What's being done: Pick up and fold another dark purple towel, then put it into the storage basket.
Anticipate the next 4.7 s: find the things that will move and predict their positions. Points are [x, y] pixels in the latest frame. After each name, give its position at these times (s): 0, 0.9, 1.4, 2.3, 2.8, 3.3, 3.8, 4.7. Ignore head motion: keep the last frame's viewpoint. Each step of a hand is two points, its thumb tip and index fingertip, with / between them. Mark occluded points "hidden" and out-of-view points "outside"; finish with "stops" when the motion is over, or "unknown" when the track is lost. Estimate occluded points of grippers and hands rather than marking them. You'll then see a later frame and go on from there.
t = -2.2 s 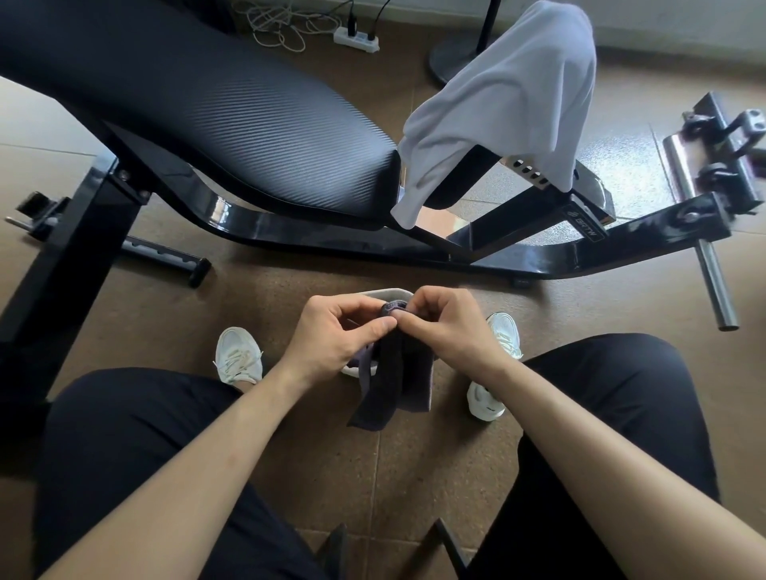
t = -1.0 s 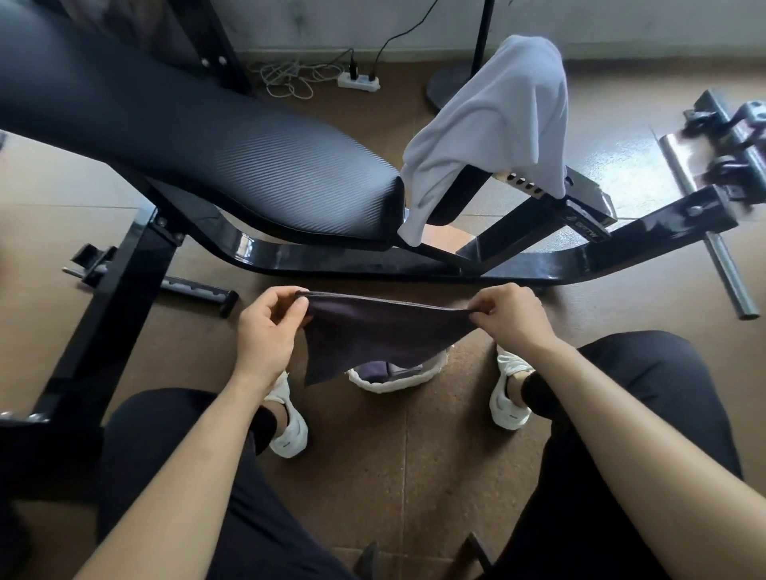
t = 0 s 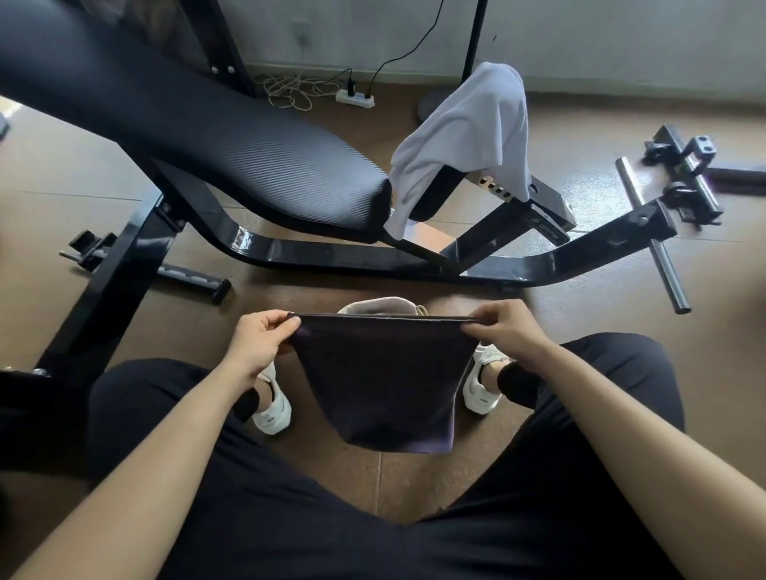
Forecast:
dark purple towel: [385, 379] [383, 370] [377, 361] [367, 372] [373, 355] [387, 362] [378, 378] [335, 339]
left hand: [296, 321]/[301, 322] [353, 336]/[356, 328] [373, 347]/[368, 330] [347, 350]/[348, 341] [327, 340]/[330, 330] [350, 364]/[350, 338] [377, 333]/[378, 327] [260, 283]/[266, 291]
right hand: [464, 332]/[468, 334] [411, 331]/[411, 329] [392, 355]/[379, 337] [409, 361]/[406, 354] [412, 342]/[403, 319] [397, 337]/[393, 332] [393, 363]/[387, 348] [422, 365]/[419, 360]

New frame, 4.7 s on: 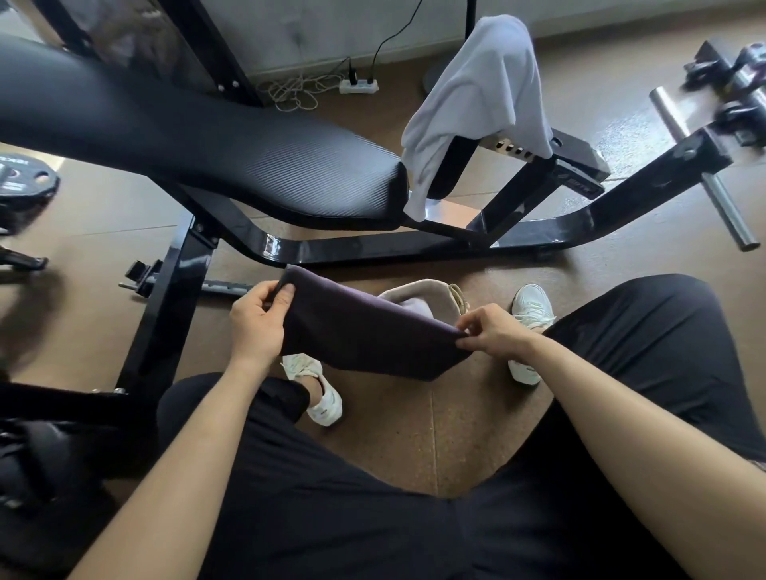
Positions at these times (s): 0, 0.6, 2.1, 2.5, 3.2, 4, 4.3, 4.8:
dark purple towel: [369, 329] [392, 331] [397, 343] [398, 347] [386, 355] [410, 344] [411, 324] [402, 340]
left hand: [289, 286]/[296, 292] [320, 311]/[318, 316] [399, 330]/[387, 333] [376, 327]/[383, 316] [354, 320]/[349, 319] [393, 360]/[408, 304] [402, 373]/[419, 327] [395, 335]/[392, 309]
right hand: [458, 344]/[455, 339] [462, 300]/[459, 296] [417, 338]/[396, 313] [417, 340]/[409, 307] [427, 347]/[396, 323] [422, 341]/[409, 305] [421, 322]/[409, 301] [425, 324]/[416, 297]

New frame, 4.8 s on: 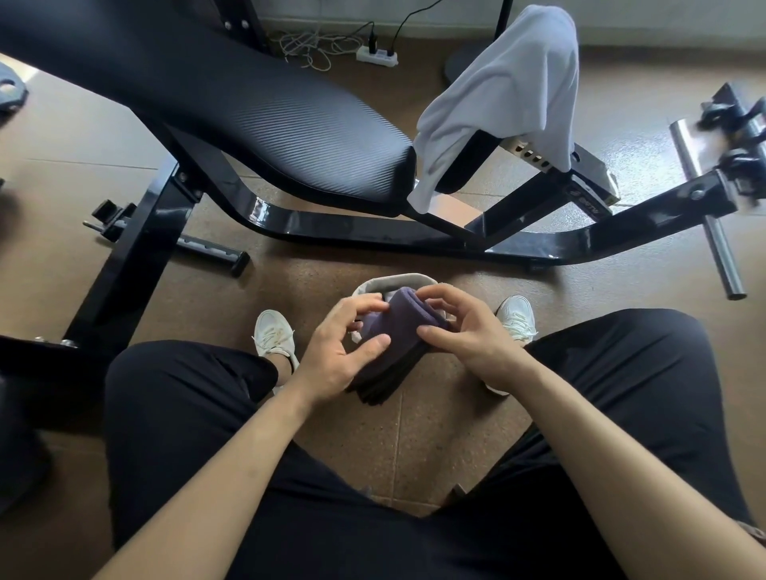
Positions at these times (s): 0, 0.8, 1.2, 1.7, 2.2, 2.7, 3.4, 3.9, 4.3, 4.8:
dark purple towel: [393, 342] [390, 345] [386, 329] [380, 354] [378, 316] [404, 314] [418, 298] [416, 297] [426, 306] [425, 308]
left hand: [387, 336]/[387, 306] [373, 352]/[366, 312] [360, 320]/[348, 298] [367, 311]/[355, 290] [385, 319]/[371, 281] [399, 326]/[390, 296] [419, 302]/[419, 274] [416, 304]/[412, 289] [426, 318]/[425, 298] [423, 321]/[424, 297]
right hand: [420, 328]/[415, 298] [432, 353]/[422, 327] [426, 350]/[404, 300] [396, 388]/[366, 330] [415, 310]/[414, 291] [416, 321]/[413, 285] [423, 305]/[422, 274] [441, 309]/[437, 287] [445, 310]/[437, 284] [447, 306]/[434, 281]

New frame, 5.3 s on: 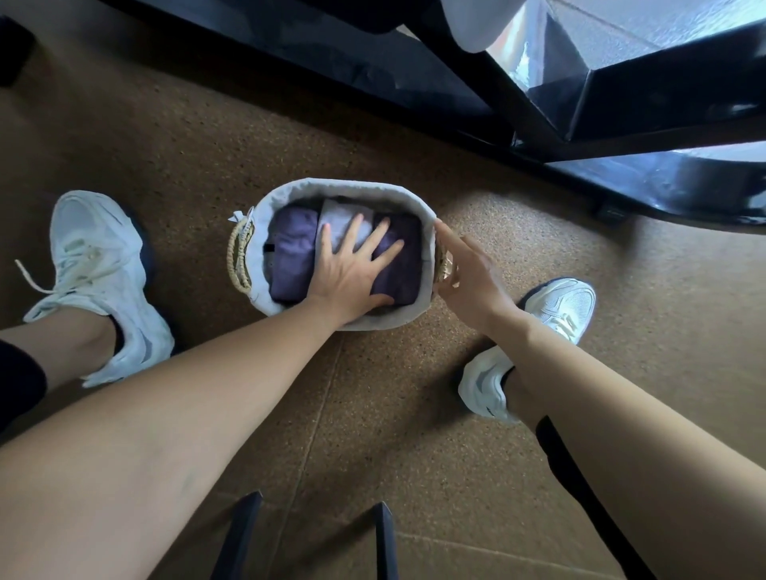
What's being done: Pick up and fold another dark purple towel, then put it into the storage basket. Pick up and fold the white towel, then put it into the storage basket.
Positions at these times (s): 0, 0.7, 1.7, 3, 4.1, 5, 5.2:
white towel: [479, 20] [479, 20] hidden hidden outside outside outside
left hand: [395, 296]/[401, 238] [363, 270]/[373, 238] unknown
right hand: [437, 280]/[435, 218] [464, 272]/[453, 234] unknown

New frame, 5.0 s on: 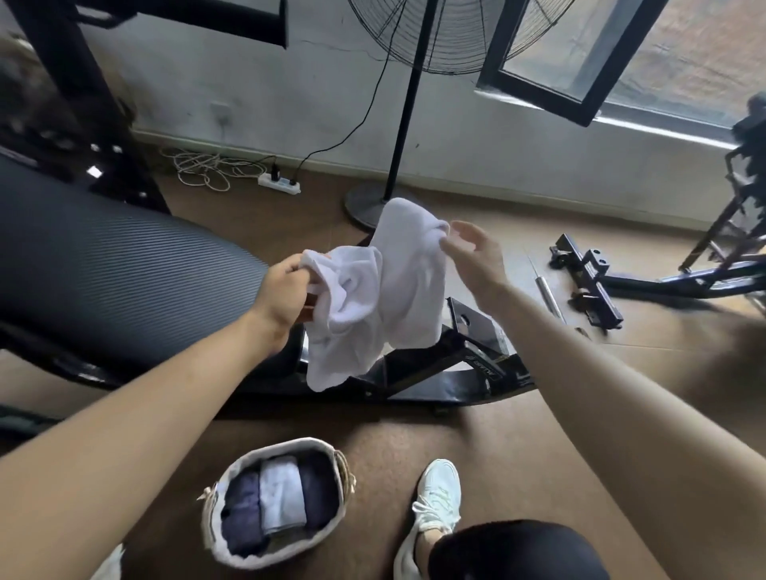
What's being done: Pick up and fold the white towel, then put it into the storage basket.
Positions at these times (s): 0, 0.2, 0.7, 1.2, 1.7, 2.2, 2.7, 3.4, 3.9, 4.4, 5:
white towel: [343, 311] [326, 335] [257, 535] outside outside outside outside outside outside outside outside
white towel: [410, 269] [386, 301] stops
left hand: [317, 273]/[336, 268] [296, 284]/[318, 296] [270, 489]/[265, 475] outside outside outside outside outside outside outside outside
right hand: [441, 241]/[447, 225] [398, 302]/[397, 273] [259, 503]/[277, 497] outside outside outside outside outside outside [458, 553]/[451, 571] outside

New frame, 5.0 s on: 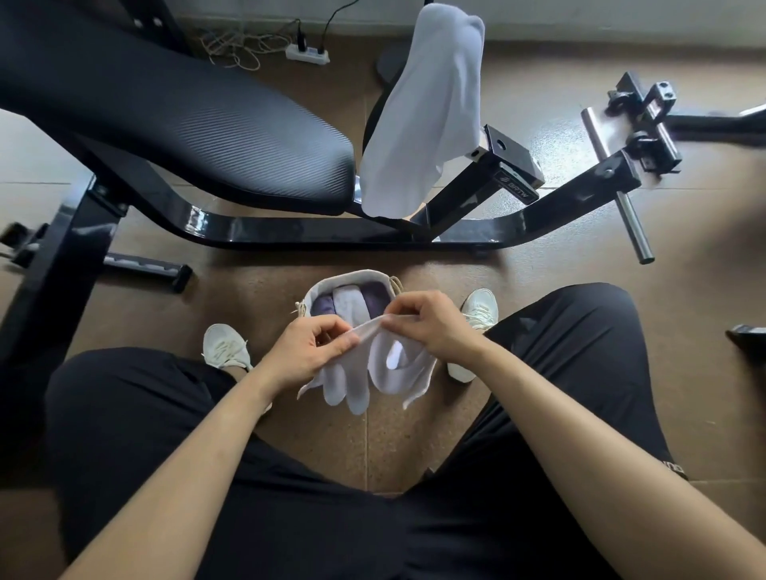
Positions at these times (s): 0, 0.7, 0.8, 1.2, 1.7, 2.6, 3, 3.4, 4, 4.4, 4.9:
white towel: [369, 361] [373, 350] [374, 370] [384, 359] [390, 363] [377, 332] [362, 344] [378, 344] [350, 354] [360, 356] [332, 359]
left hand: [358, 336]/[361, 341] [364, 318]/[371, 333] [363, 320]/[377, 327] [376, 336]/[359, 319] [383, 321]/[373, 310] [316, 295]/[327, 296] [342, 309]/[352, 306] [359, 315]/[364, 309] [355, 316]/[358, 306] [338, 326]/[346, 325] [278, 295]/[288, 301]
right hand: [381, 319]/[386, 326] [390, 330]/[384, 278] [373, 344]/[357, 307] [370, 322]/[379, 329] [383, 312]/[386, 320] [425, 300]/[424, 284] [408, 299]/[404, 291] [383, 308]/[384, 304] [386, 321]/[363, 316] [361, 338]/[350, 329] [385, 357]/[386, 349]

